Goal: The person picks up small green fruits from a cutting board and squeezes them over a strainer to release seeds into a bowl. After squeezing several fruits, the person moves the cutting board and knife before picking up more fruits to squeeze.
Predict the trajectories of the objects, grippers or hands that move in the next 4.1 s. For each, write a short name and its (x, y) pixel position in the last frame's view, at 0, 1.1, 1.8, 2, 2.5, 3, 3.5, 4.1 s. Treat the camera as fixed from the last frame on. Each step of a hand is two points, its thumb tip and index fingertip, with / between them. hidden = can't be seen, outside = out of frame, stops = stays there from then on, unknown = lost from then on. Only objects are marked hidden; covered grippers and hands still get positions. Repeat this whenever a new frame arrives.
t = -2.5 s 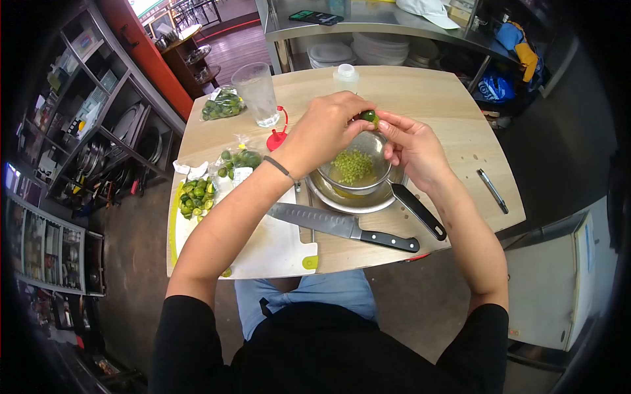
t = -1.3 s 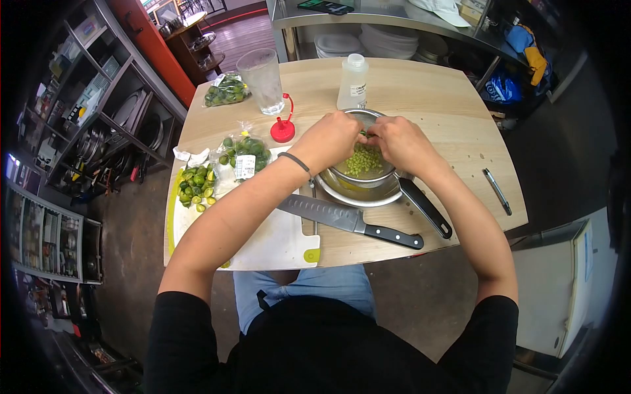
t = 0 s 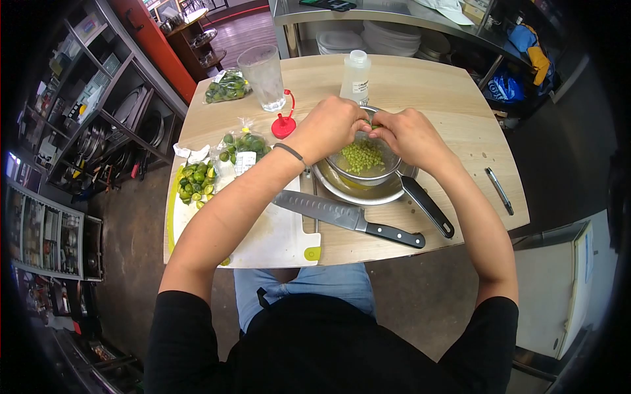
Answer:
small green citrus fruit: (366, 123) (364, 114) (372, 93) (366, 111) (326, 134) (193, 196) hidden hidden
small green citrus fruit: (376, 126) (381, 121) (386, 98) (379, 116) (369, 129) (200, 186) hidden hidden
small yellow-green citrus fruit: hidden hidden hidden hidden hidden (229, 234) (229, 233) (247, 212)
left hand: (363, 123)/(364, 119) (365, 117)/(365, 108) (368, 98)/(372, 90) (362, 118)/(364, 108) (325, 141)/(324, 129) (196, 199)/(194, 191) (200, 219)/(198, 211) (213, 218)/(209, 207)
right hand: (374, 127)/(378, 123) (379, 122)/(379, 117) (381, 106)/(381, 102) (377, 122)/(380, 119) (368, 133)/(366, 130) (205, 182)/(203, 175) (229, 237)/(227, 225) (244, 218)/(244, 210)

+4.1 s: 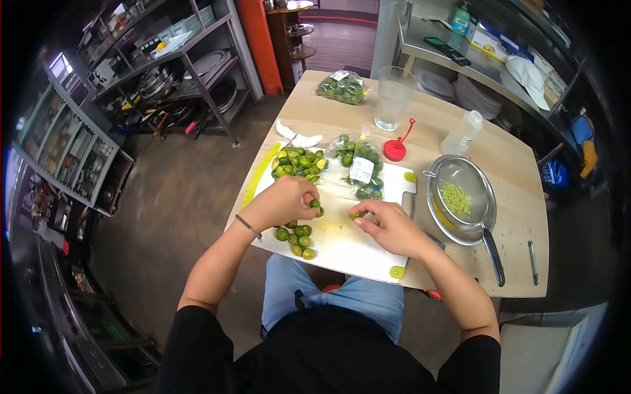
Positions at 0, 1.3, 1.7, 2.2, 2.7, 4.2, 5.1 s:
small green citrus fruit: (314, 204) (483, 178) (488, 171) (466, 174) (467, 176) (476, 168) (309, 171)
small yellow-green citrus fruit: (356, 216) (492, 181) (495, 173) (473, 187) (476, 182) (488, 176) (335, 186)
left hand: (314, 209)/(313, 197) (485, 187)/(487, 169) (490, 180)/(493, 166) (467, 178)/(468, 170) (462, 174)/(466, 173) (474, 169)/(475, 165) (311, 176)/(307, 167)
right hand: (357, 220)/(355, 213) (493, 186)/(493, 175) (497, 177)/(489, 171) (476, 190)/(475, 186) (480, 186)/(478, 181) (489, 180)/(488, 177) (336, 193)/(336, 183)

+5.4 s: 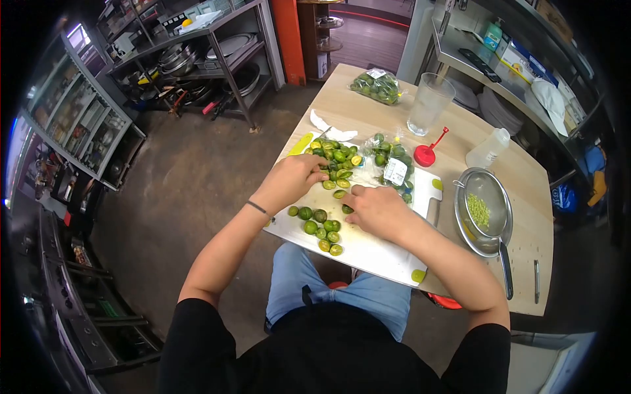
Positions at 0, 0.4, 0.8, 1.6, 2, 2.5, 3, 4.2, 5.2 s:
small green citrus fruit: (348, 208) (371, 197) (496, 199) (499, 198) (503, 195) (499, 184) (339, 154) hidden hidden
small dark green citrus fruit: (319, 216) (321, 213) (358, 187) (446, 247) (426, 263) (406, 262) (367, 246) (505, 200) (500, 196)
left hand: (326, 177)/(323, 166) (323, 224)/(329, 211) (360, 192)/(368, 183) (445, 255)/(458, 243) (426, 269)/(437, 255) (405, 269)/(415, 256) (369, 255)/(374, 237) (504, 199)/(510, 194) (503, 202)/(497, 194)
right hand: (350, 214)/(349, 202) (376, 201)/(372, 188) (499, 200)/(497, 194) (503, 202)/(502, 199) (504, 199)/(502, 200) (491, 190)/(493, 187) (343, 163)/(343, 150) (504, 203)/(500, 200) (507, 199)/(506, 193)

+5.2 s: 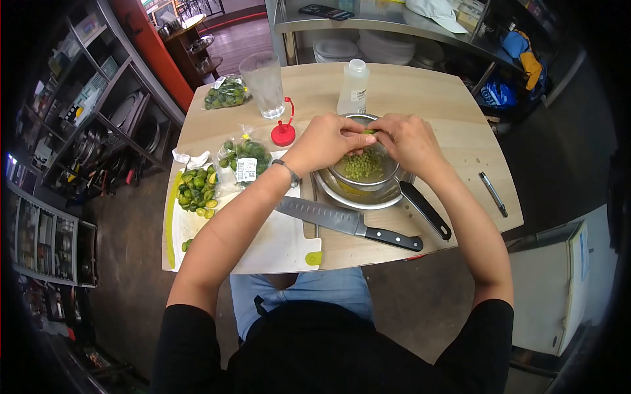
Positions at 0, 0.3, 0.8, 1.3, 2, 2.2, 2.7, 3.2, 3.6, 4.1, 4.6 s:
small dark green citrus fruit: (368, 133) (366, 134) (373, 139) (376, 130) (371, 135) (373, 126) (371, 129) (375, 121) (376, 126) (265, 163) hidden
left hand: (371, 139)/(366, 132) (368, 140)/(362, 134) (360, 141)/(365, 135) (358, 136)/(364, 129) (354, 134)/(366, 131) (357, 126)/(367, 122) (361, 131)/(360, 125) (354, 123)/(365, 118) (361, 135)/(362, 129) (252, 171)/(249, 156) (193, 215)/(185, 204)
right hand: (379, 132)/(375, 126) (375, 132)/(368, 126) (381, 138)/(380, 136) (385, 134)/(383, 130) (383, 139)/(381, 136) (380, 132)/(374, 128) (378, 130)/(383, 131) (383, 126)/(384, 126) (379, 132)/(384, 131) (279, 169)/(280, 161) (218, 208)/(215, 200)

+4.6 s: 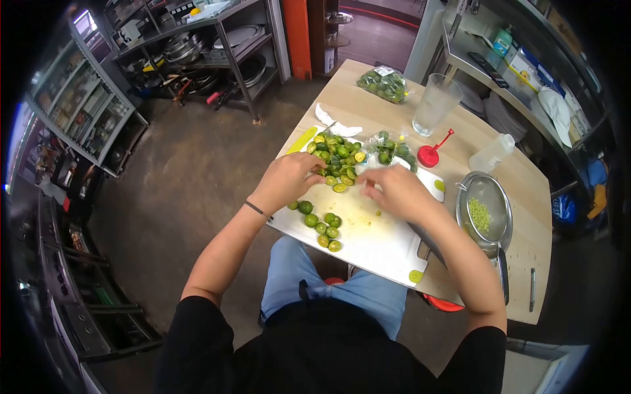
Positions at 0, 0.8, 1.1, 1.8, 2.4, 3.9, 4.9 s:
small green citrus fruit: (306, 207) (306, 207) (317, 190) (507, 191) hidden (495, 194) (509, 184)
small green citrus fruit: (333, 221) (328, 215) (329, 191) (512, 196) hidden (504, 200) (520, 194)
left hand: (324, 180)/(321, 164) (303, 213)/(309, 198) (315, 199)/(319, 182) (504, 195)/(520, 184) (488, 201)/(490, 200) (490, 190)/(496, 189) (509, 183)/(514, 183)
right hand: (367, 191)/(364, 181) (328, 219)/(325, 204) (336, 210)/(333, 190) (506, 201)/(506, 186) (500, 215)/(497, 211) (508, 207)/(506, 201) (517, 197)/(516, 197)

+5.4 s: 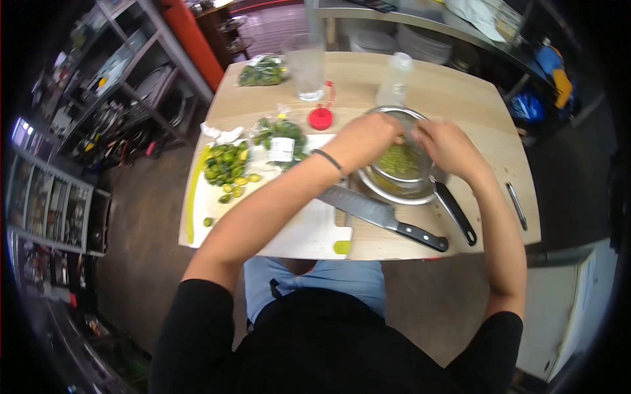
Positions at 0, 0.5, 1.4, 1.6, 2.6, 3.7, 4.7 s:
small green citrus fruit: (399, 139) (229, 157) hidden hidden hidden hidden hidden
small green citrus fruit: (418, 133) (274, 162) hidden hidden hidden hidden hidden
small green citrus fruit: (208, 222) (208, 222) (208, 220) (209, 207) hidden (402, 126) (407, 125)
small green citrus fruit: hidden (236, 224) (235, 219) (228, 206) (419, 117) (411, 127) (416, 129)
left hand: (394, 141)/(395, 133) (228, 161)/(228, 152) (209, 224)/(208, 213) (210, 213)/(208, 204) (409, 107)/(413, 113) (407, 128)/(400, 125) (409, 128)/(403, 121)
right hand: (417, 131)/(422, 132) (276, 168)/(274, 160) (236, 222)/(234, 214) (229, 210)/(223, 199) (421, 122)/(417, 106) (418, 128)/(413, 124) (419, 130)/(415, 123)

